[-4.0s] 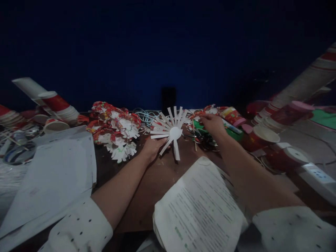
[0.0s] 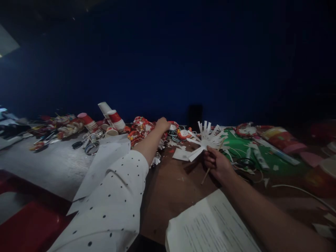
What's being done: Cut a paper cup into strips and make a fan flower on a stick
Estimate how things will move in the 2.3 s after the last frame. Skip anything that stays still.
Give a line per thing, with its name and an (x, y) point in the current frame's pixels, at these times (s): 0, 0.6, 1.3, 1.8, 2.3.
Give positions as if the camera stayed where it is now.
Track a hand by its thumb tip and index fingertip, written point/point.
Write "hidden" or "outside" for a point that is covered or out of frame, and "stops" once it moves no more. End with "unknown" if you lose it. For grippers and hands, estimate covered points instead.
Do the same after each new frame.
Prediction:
red and white paper flower: (180, 131) (182, 132) (171, 129) (159, 122) (159, 123)
left hand: (169, 124)/(166, 122) (182, 137)/(182, 135) (178, 126)/(179, 126) (160, 117)/(159, 116) (191, 135)/(192, 142)

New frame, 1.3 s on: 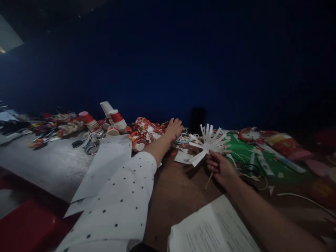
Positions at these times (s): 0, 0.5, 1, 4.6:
red and white paper flower: (174, 131) (161, 124) stops
left hand: (180, 129)/(181, 128) (162, 118)/(162, 117) (195, 138)/(195, 146) unknown
right hand: (209, 152)/(212, 154) (207, 151)/(210, 154) (210, 150)/(213, 154) (201, 154)/(199, 157)

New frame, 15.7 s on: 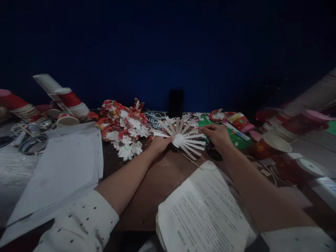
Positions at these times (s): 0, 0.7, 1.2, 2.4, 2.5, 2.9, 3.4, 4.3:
right hand: (198, 128)/(201, 129) (198, 126)/(200, 130) (198, 127)/(202, 129) (195, 121)/(193, 127) (193, 122)/(192, 129) (193, 123)/(194, 122) (198, 109)/(194, 113) (181, 119)/(184, 120)

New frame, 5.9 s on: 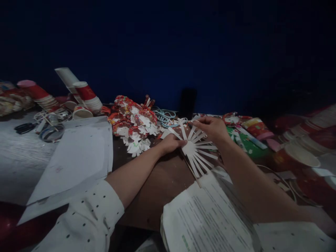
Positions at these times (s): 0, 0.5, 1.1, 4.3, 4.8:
white paper cup cut into a fan of strips: (189, 147) (189, 148) (188, 152) (186, 139) (187, 138)
thin wooden stick: (193, 174) (192, 174) (180, 173) (176, 171) (176, 171)
left hand: (189, 143)/(188, 142) (189, 143)/(188, 143) (189, 146)/(184, 149) (187, 135)/(184, 135) (187, 134)/(183, 134)
right hand: (192, 121)/(194, 123) (194, 120)/(195, 120) (196, 117)/(193, 124) (206, 114)/(207, 117) (202, 118)/(205, 121)

